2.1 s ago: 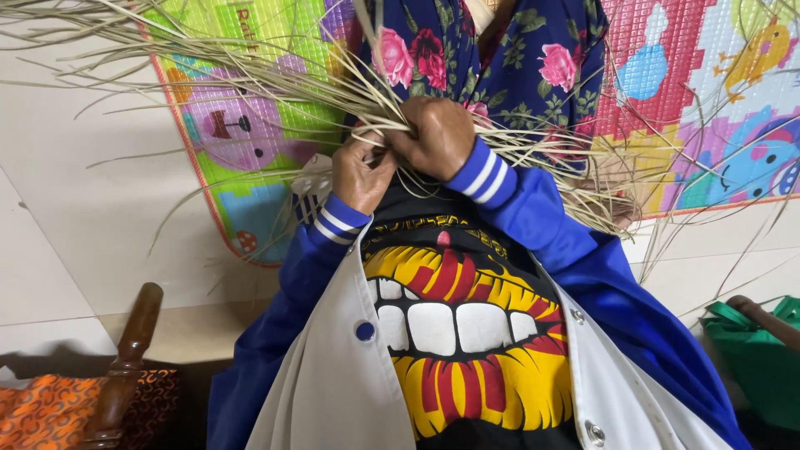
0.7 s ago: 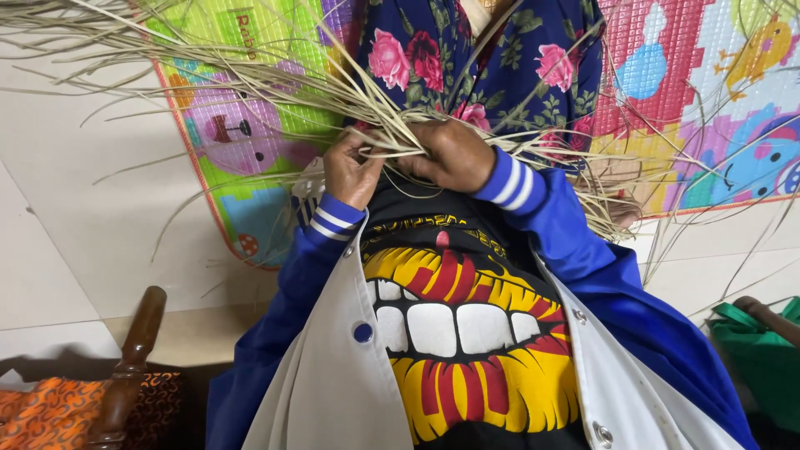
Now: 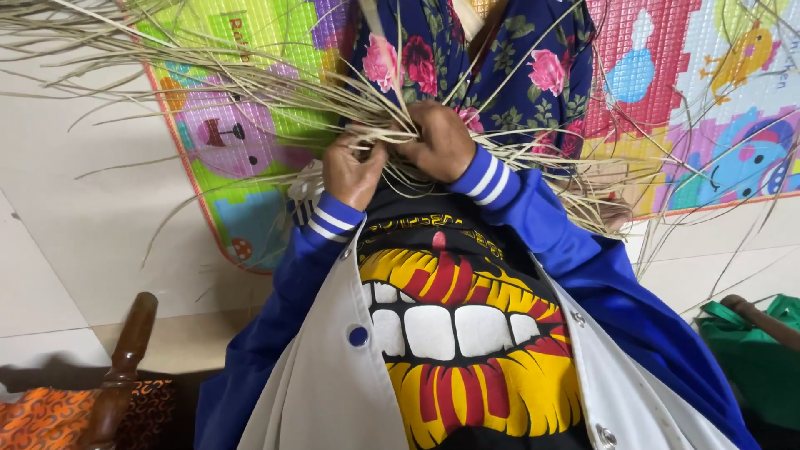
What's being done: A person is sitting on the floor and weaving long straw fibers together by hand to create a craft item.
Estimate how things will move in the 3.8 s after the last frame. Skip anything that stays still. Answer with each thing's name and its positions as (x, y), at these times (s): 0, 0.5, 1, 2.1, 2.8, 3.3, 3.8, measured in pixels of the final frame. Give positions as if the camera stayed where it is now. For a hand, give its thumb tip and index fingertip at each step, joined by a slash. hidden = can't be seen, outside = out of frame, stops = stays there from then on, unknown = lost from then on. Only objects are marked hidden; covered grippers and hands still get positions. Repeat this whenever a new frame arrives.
left hand: (392, 142)/(389, 137) (382, 142)/(375, 132) (380, 138)/(372, 127) (389, 119)/(378, 120) (370, 138)/(361, 129) (376, 142)/(375, 126) (371, 145)/(371, 139)
right hand: (390, 147)/(399, 135) (389, 142)/(398, 125) (404, 143)/(399, 140) (497, 196)/(522, 139) (396, 165)/(397, 148) (414, 158)/(418, 128) (470, 190)/(472, 178)

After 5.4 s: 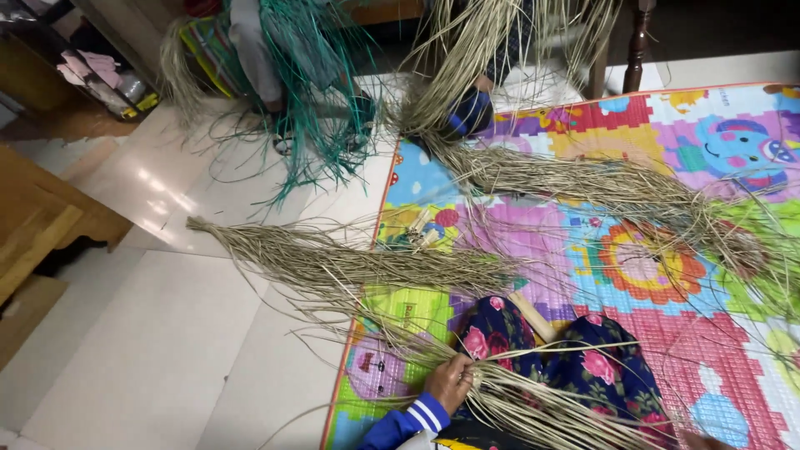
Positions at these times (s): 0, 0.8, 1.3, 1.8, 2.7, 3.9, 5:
partly woven straw piece: (476, 373) (478, 365) (481, 378) (497, 362) (491, 354) (482, 357) (469, 349)
left hand: (468, 372)/(468, 365) (475, 366)/(471, 362) (401, 306)/(402, 299) (451, 361)/(453, 357) (485, 356)/(485, 358) (483, 354)/(481, 361) (474, 361)/(464, 341)

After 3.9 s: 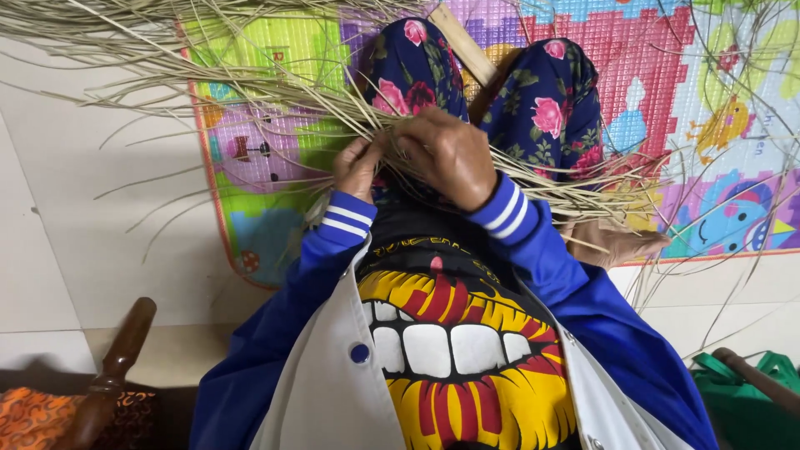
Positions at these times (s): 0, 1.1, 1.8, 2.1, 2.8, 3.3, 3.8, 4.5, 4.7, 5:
partly woven straw piece: (390, 140) (367, 124) (388, 145) (393, 141) (377, 150) (381, 149) (376, 139) (385, 140) stops
left hand: (389, 134)/(387, 142) (374, 137)/(357, 109) (244, 143)/(283, 143) (257, 212)/(250, 206) (367, 151)/(359, 156) (371, 156)/(369, 159) (371, 158)/(371, 160) (375, 161)/(379, 156) stops
right hand: (402, 145)/(402, 137) (373, 131)/(378, 122) (394, 144)/(392, 136) (398, 137)/(395, 129) (387, 133)/(383, 128) (385, 139)/(382, 130) (369, 142)/(370, 138) (382, 169)/(386, 166) (379, 163)/(383, 165) (378, 164)/(382, 158)

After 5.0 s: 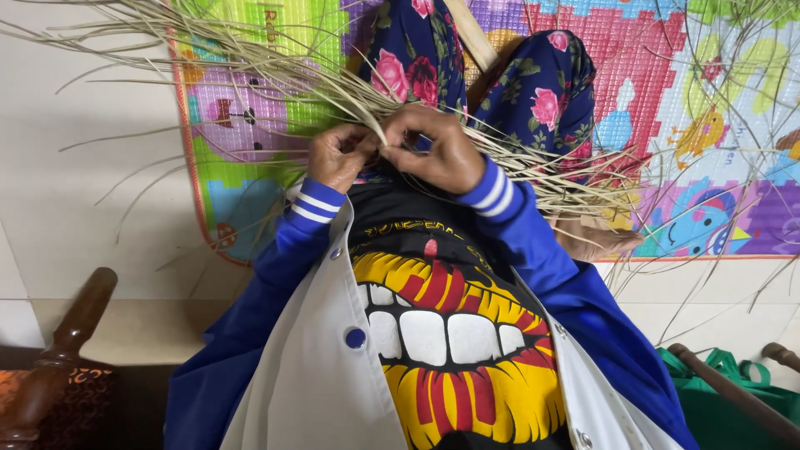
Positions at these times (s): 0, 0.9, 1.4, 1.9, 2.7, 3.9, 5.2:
partly woven straw piece: (388, 122) (402, 119) (393, 123) (388, 121) (385, 117) (405, 124) (393, 129)
left hand: (374, 140)/(375, 137) (379, 139)/(378, 133) (385, 140)/(377, 135) (382, 143)/(381, 138) (381, 137)/(377, 132) (392, 138)/(382, 136) (389, 138)/(385, 143)
right hand: (382, 148)/(387, 141) (392, 149)/(394, 151) (370, 141)/(382, 150) (385, 130)/(385, 117) (379, 132)/(376, 116) (402, 160)/(411, 156) (393, 118)/(395, 115)

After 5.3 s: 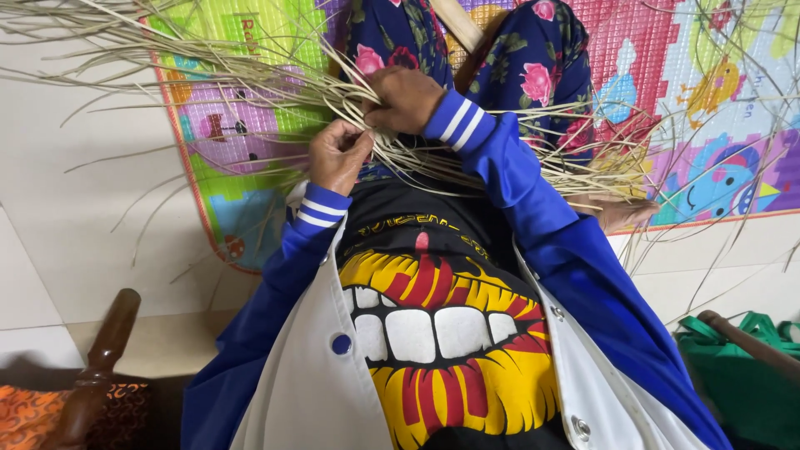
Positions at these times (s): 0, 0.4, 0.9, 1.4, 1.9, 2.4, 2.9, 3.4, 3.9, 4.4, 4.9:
left hand: (371, 136)/(367, 141) (367, 134)/(364, 128) (375, 130)/(371, 138) (377, 132)/(372, 131) (372, 131)/(370, 125) (374, 133)/(369, 132) (372, 135)/(370, 133) (366, 126)/(366, 127) (372, 131)/(367, 131) stops
right hand: (373, 118)/(376, 113) (358, 122)/(359, 117) (386, 148)/(388, 138) (386, 147)/(400, 138) (362, 125)/(361, 130) (360, 108)/(366, 102) (347, 104)/(343, 95) (396, 145)/(399, 123) (388, 145)/(403, 133) (388, 148)/(391, 141) (386, 134)/(393, 129)

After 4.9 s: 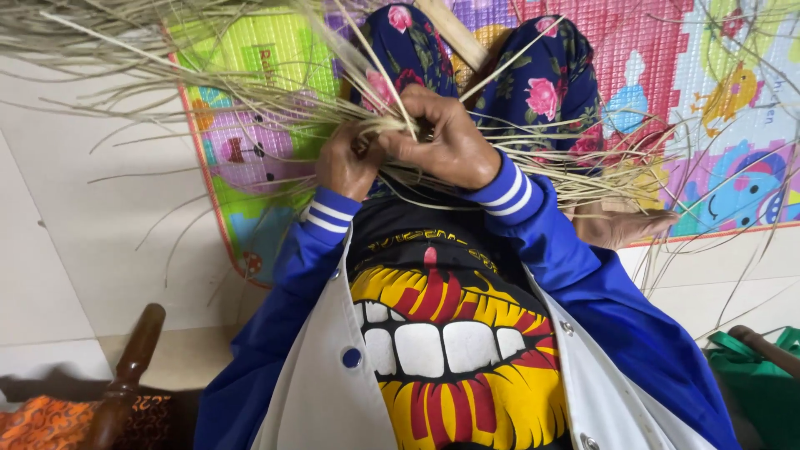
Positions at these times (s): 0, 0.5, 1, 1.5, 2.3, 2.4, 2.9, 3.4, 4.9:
partly woven straw piece: (388, 129) (384, 143) (389, 141) (400, 132) (410, 135) (407, 133) (412, 144) (396, 147) (417, 94)
left hand: (383, 134)/(369, 144) (376, 139)/(371, 138) (379, 137)/(375, 134) (395, 128)/(389, 125) (397, 135)/(392, 138) (395, 137)/(390, 140) (398, 139)/(393, 144) (388, 136)/(385, 135) (209, 83)/(222, 88)
right hand: (383, 143)/(389, 137) (395, 132)/(396, 134) (417, 169)/(420, 167) unknown

